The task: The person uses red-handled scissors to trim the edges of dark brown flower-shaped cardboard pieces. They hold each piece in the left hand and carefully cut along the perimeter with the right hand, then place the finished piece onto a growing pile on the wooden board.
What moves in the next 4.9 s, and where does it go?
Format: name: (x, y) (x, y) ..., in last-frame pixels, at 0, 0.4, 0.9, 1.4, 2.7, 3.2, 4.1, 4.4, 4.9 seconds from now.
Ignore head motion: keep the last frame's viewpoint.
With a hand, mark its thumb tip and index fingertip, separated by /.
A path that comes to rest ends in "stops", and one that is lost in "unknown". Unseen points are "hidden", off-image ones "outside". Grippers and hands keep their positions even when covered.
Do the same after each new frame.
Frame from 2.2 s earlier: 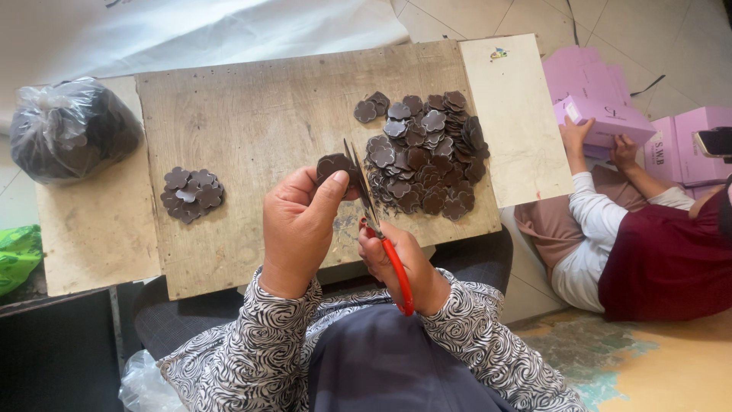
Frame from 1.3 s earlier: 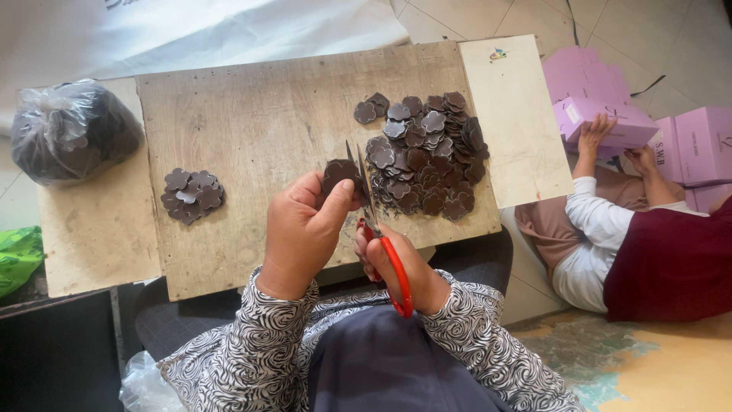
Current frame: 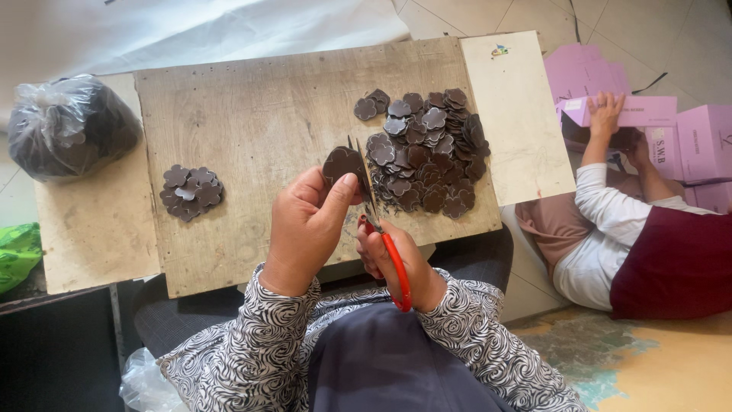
dark brown flower-shaped cardboard piece: (344, 168) (347, 174) (346, 174) (350, 175) (347, 173) (349, 177) (350, 176) (346, 178) (355, 183)
left hand: (349, 177)/(357, 180) (352, 185)/(356, 185) (353, 186)/(357, 184) (357, 187)/(361, 187) (348, 181)/(355, 179) (351, 186)/(346, 200) (350, 188)/(348, 197) (348, 187)/(342, 181) (358, 194)/(358, 192)
right hand: (374, 233)/(360, 245) (374, 240)/(355, 245) (375, 242)/(357, 244) (377, 245)/(357, 241) (375, 245)/(362, 250) (377, 248)/(363, 250) (378, 248)/(357, 245) (376, 252)/(361, 252) (384, 254)/(351, 241)

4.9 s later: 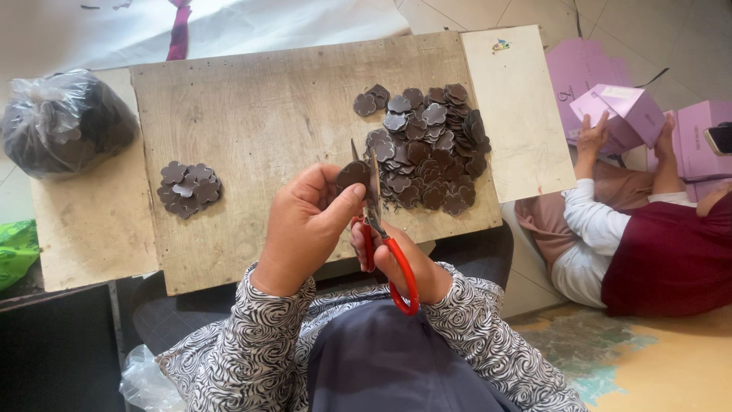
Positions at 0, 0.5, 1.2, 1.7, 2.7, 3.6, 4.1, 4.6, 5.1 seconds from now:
dark brown flower-shaped cardboard piece: (355, 180) (354, 180) (358, 189) (357, 188) (362, 193) (360, 191) (356, 190) (349, 186) (343, 188)
right hand: (383, 251)/(350, 238) (387, 252)/(356, 245) (392, 262)/(355, 247) (391, 259)/(355, 242) (392, 255)/(358, 243) (381, 240)/(358, 233) (381, 240)/(362, 238) (380, 240)/(368, 246) (381, 238)/(366, 244)

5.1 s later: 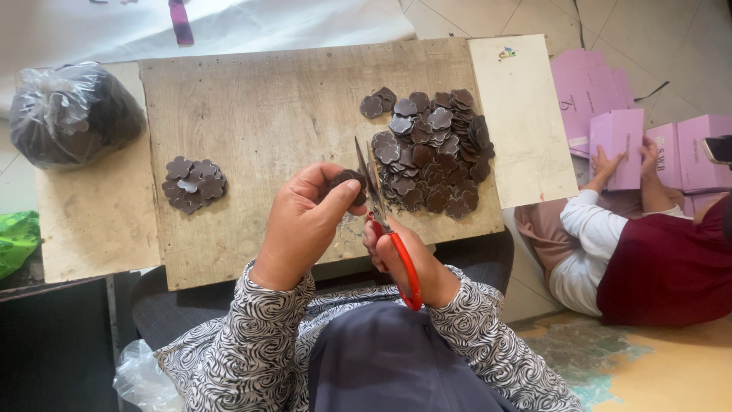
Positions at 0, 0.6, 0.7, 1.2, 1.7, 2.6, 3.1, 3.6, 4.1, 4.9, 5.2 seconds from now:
dark brown flower-shaped cardboard piece: (349, 188) (347, 193) (347, 194) (348, 182) (351, 185) (348, 180) stops
left hand: (352, 183)/(357, 185) (353, 191)/(355, 193) (351, 192)/(354, 195) (350, 193)/(350, 189) (352, 194)/(355, 197) (344, 185)/(352, 188) (358, 181)/(369, 171) (358, 185)/(367, 180) (355, 185)/(364, 181) (355, 186)/(350, 204) (354, 186)/(354, 201)

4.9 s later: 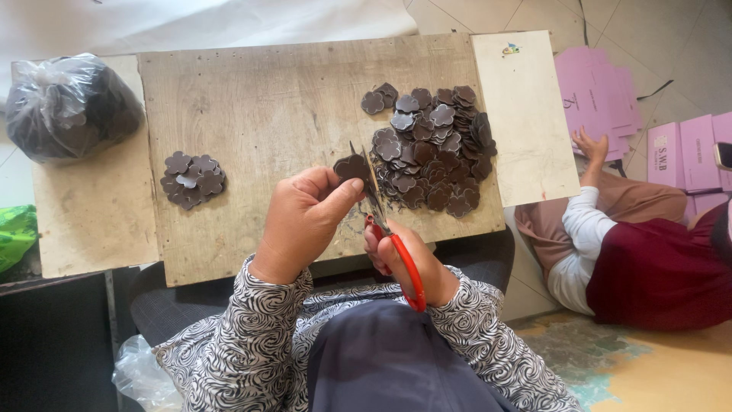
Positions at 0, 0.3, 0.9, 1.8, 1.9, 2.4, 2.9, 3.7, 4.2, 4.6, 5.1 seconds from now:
dark brown flower-shaped cardboard piece: (352, 173) (351, 173) (350, 174) (352, 176) (351, 176) (351, 177) (357, 185) stops
left hand: (355, 183)/(350, 201) (355, 183)/(355, 198) (352, 185)/(351, 197) (353, 188)/(349, 203) (349, 184)/(349, 194) (345, 182)/(345, 179) (364, 199)/(357, 184) (356, 192)/(356, 187) (357, 191)/(354, 189) (360, 191)/(361, 189) (358, 188)/(360, 186)
right hand: (386, 240)/(370, 250) (387, 242)/(373, 253) (384, 244)/(371, 253) (384, 241)/(373, 253) (385, 242)/(370, 253) (384, 238)/(374, 256) (383, 244)/(365, 255) (385, 251)/(361, 252) (385, 253)/(365, 253) (389, 254)/(360, 249) (384, 253)/(356, 237)

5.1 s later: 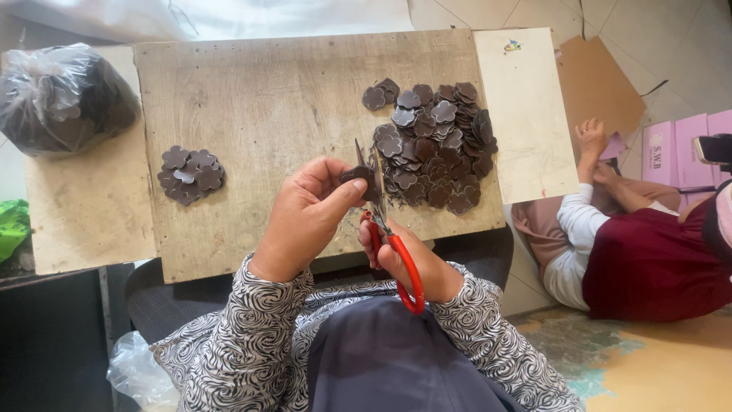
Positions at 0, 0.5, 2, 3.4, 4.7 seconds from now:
right hand: (387, 251)/(357, 233) (393, 256)/(358, 243) (405, 250)/(365, 247) (392, 234)/(371, 243) (382, 236)/(376, 251)

